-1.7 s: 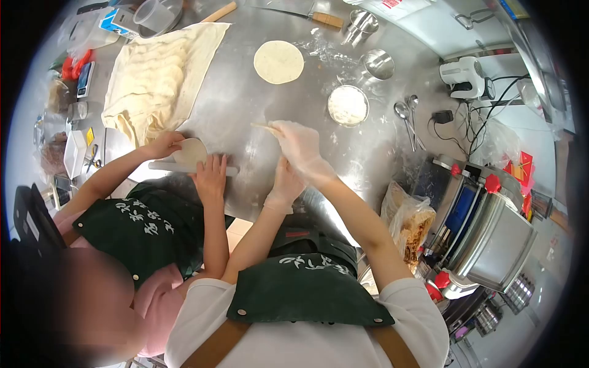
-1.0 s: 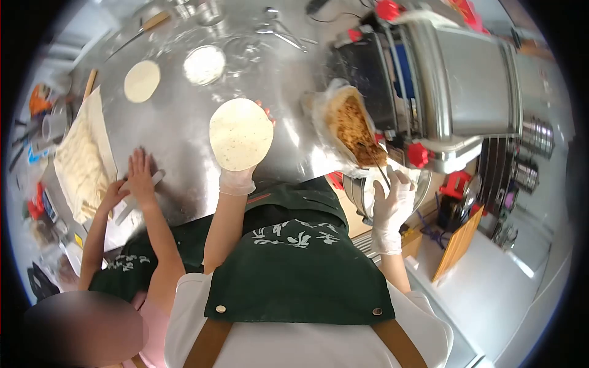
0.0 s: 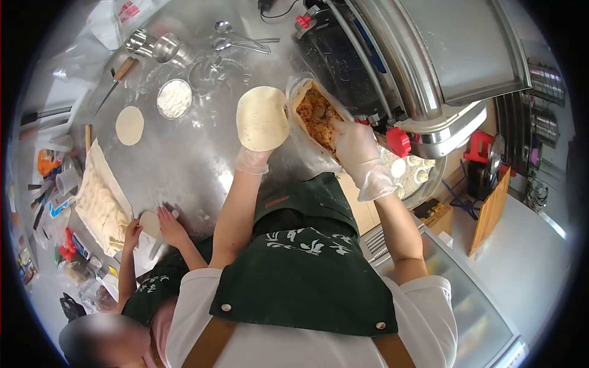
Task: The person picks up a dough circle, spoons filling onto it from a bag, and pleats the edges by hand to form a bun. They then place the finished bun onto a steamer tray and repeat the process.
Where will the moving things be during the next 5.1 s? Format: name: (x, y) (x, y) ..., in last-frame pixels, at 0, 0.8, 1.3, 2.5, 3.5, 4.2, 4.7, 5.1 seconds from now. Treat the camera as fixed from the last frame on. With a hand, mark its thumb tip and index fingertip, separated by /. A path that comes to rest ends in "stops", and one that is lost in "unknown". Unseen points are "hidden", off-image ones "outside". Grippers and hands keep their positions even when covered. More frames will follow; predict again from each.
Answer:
round dough wrapper: (263, 119) (264, 94) (261, 99) (290, 143) (272, 144) (283, 146) (287, 143) (282, 136)
metal filling spoon: (329, 121) (321, 114) (321, 114) (318, 149) (344, 131) (339, 134) (335, 134) (335, 131)
left hand: (254, 110)/(265, 93) (269, 89)/(276, 72) (253, 90)/(265, 75) (295, 122)/(305, 100) (291, 130)/(296, 107) (305, 139)/(296, 124) (310, 137)/(296, 120) (284, 123)/(287, 106)
right hand: (335, 131)/(331, 122) (327, 121)/(319, 117) (330, 123)/(323, 114) (330, 190)/(329, 162) (348, 170)/(349, 139) (344, 148)/(338, 135) (345, 146)/(337, 129) (337, 140)/(331, 124)

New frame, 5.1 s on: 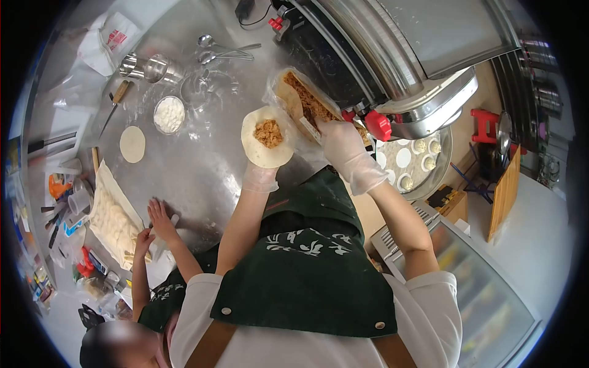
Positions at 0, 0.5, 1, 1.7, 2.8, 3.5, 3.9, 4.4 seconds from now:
round dough wrapper: (268, 137) (269, 133) (265, 140) (266, 144) (253, 146) (263, 134) (257, 131) (249, 130)
metal filling spoon: (321, 126) (317, 124) (321, 124) (327, 132) (286, 139) (279, 144) (276, 151) (274, 135)
left hand: (267, 124)/(270, 107) (291, 124)/(273, 106) (284, 122)/(283, 113) (289, 131)/(272, 115) (246, 136)/(254, 101) (234, 110)/(258, 92) (235, 111)/(251, 83) (230, 114)/(245, 88)
right hand: (325, 134)/(316, 119) (328, 131)/(318, 121) (334, 133)/(325, 123) (344, 150)/(342, 151) (306, 176)/(293, 146) (302, 168)/(282, 147) (296, 174)/(285, 155) (303, 163)/(289, 140)

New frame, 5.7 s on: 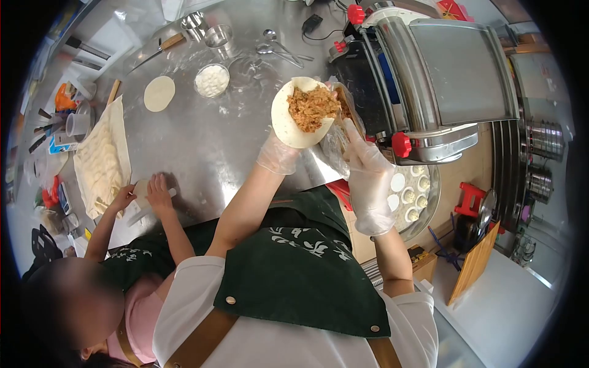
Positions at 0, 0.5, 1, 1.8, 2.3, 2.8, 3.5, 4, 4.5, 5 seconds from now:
round dough wrapper: (303, 112) (316, 112) (297, 112) (299, 143) (300, 132) (303, 132) (298, 115) (329, 113) (325, 111) (324, 114)
metal filling spoon: (343, 117) (362, 121) (369, 143) (374, 142) (355, 132) (356, 144) (365, 127) (341, 119) (358, 114) (357, 108)
left hand: (297, 93)/(315, 80) (318, 98)/(331, 83) (291, 96)/(305, 81) (294, 129)/(307, 119) (299, 120)/(306, 110) (306, 124)/(310, 111) (290, 96)/(305, 84) (318, 88)/(342, 81) (336, 101)/(343, 88) (319, 93)/(339, 87)
right hand: (352, 148)/(350, 124) (373, 160)/(375, 129) (369, 161)/(371, 138) (370, 158)/(375, 135) (354, 140)/(358, 127) (356, 151)/(355, 139) (372, 155)/(375, 131) (350, 157)/(350, 133) (361, 153)/(368, 123) (364, 150)/(369, 120)

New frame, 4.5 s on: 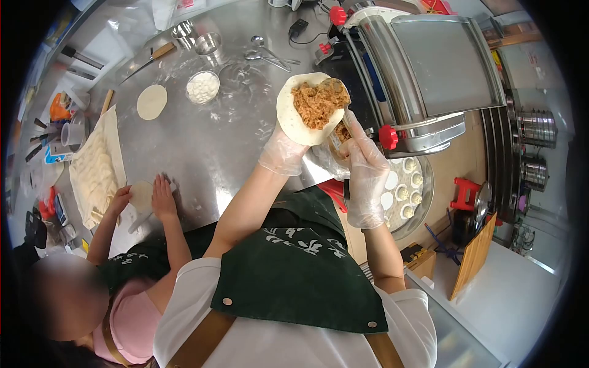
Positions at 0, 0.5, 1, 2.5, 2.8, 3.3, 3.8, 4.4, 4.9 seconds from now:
round dough wrapper: (311, 109) (310, 111) (307, 111) (271, 139) (269, 137) (274, 135) (287, 128) (292, 130) (288, 127)
metal filling spoon: (343, 109) (342, 104) (335, 114) (360, 168) stops
left hand: (321, 98)/(327, 85) (304, 90)/(323, 84) (302, 89)/(320, 83) (257, 123)/(276, 112) (258, 119)/(274, 109) (265, 118)/(280, 109) (274, 110)/(295, 96) (285, 113)/(304, 99) (277, 110)/(295, 96)
right hand: (348, 147)/(353, 116) (351, 144)/(353, 113) (344, 152)/(345, 122) (327, 162)/(333, 152) (331, 145)/(333, 130) (344, 136)/(352, 118) (328, 144)/(334, 131) (308, 149)/(314, 136) (333, 149)/(335, 129)

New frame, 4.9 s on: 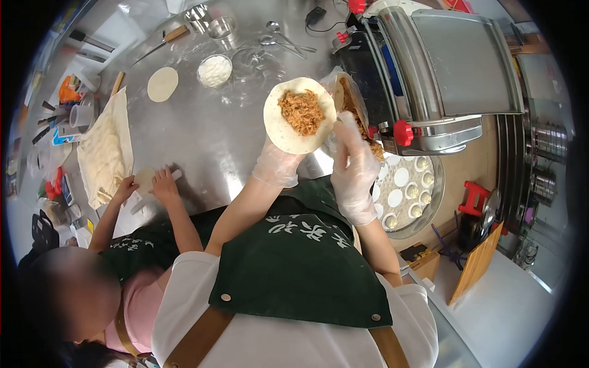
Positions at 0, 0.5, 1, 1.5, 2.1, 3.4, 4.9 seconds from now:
round dough wrapper: (299, 115) (304, 117) (305, 116) (312, 122) (331, 125) stops
left hand: (289, 96)/(308, 83) (289, 94)/(319, 93) (279, 98)/(317, 90) (295, 99)/(316, 92) (335, 114)/(342, 98) (317, 105)/(339, 97) (323, 111)/(337, 96)
right hand: (345, 141)/(348, 121) (310, 132)/(323, 107) (310, 127)/(322, 98) (336, 116)/(343, 99) (334, 136)/(350, 106) (335, 137)/(352, 105) (345, 151)/(370, 124)

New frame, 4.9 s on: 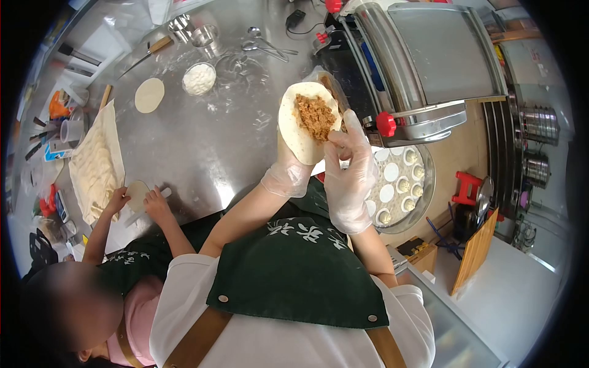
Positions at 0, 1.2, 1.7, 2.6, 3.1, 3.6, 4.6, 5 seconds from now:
round dough wrapper: (309, 121) (312, 125) (313, 126) (319, 127) (321, 128) (322, 130) (314, 125) (313, 124)
left hand: (305, 108)/(318, 93) (309, 111)/(321, 96) (301, 108)/(325, 95) (304, 105)/(331, 95) (309, 111)/(333, 97) (315, 105)/(340, 93) (302, 104)/(330, 85) (301, 102)/(329, 85)
right hand: (329, 145)/(350, 116) (353, 133)/(355, 117) (435, 144)/(455, 122) (440, 146)/(451, 114) (450, 147)/(463, 125) (368, 151)/(366, 115) (335, 152)/(348, 138) (335, 149)/(353, 132)

